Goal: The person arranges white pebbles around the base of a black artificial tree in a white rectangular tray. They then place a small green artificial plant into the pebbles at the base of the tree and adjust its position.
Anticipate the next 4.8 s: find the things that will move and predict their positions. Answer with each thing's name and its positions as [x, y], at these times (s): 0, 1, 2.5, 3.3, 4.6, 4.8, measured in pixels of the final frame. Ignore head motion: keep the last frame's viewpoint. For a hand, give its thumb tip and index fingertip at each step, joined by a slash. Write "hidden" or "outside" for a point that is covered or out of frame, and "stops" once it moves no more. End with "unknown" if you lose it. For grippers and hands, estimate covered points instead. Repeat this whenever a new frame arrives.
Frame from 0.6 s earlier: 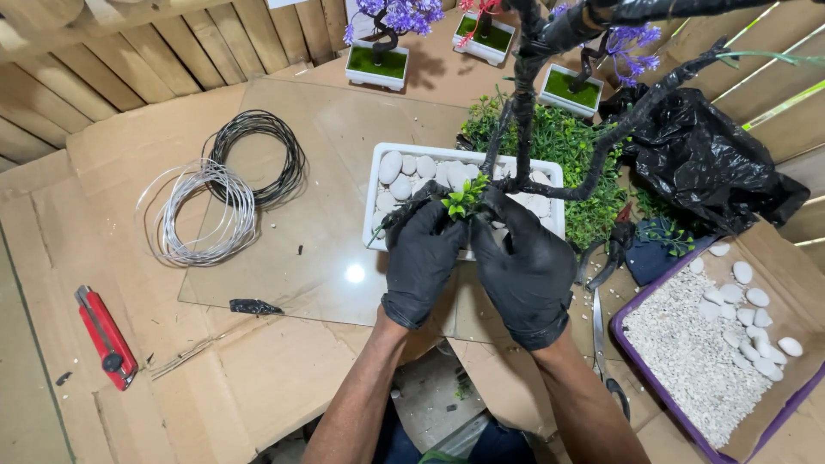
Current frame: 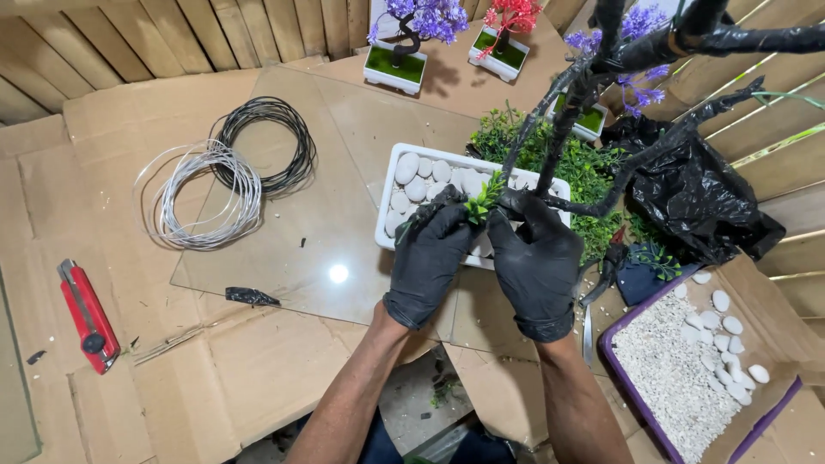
right hand: [498, 208]/[510, 191] [542, 233]/[544, 214] [520, 230]/[531, 208] [517, 230]/[527, 204] [509, 231]/[527, 205] [508, 229]/[525, 205]

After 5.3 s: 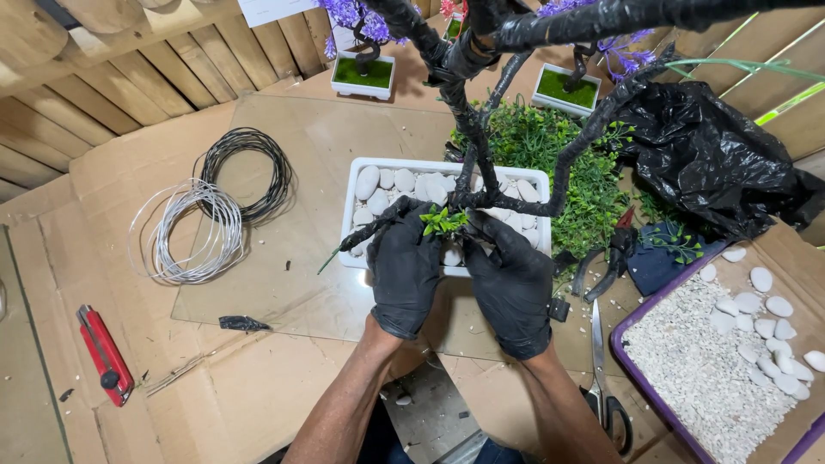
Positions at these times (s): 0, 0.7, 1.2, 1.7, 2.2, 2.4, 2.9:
left hand: [444, 223]/[432, 205] [444, 227]/[435, 206] [442, 221]/[436, 200] [450, 219]/[441, 201] [441, 227]/[434, 208] [423, 238]/[417, 216] [421, 281]/[423, 261]
right hand: [462, 237]/[477, 212] [460, 234]/[476, 209] [458, 238]/[472, 213] [463, 237]/[476, 210] [478, 238]/[479, 217] [485, 239]/[483, 221] [498, 249]/[501, 231]

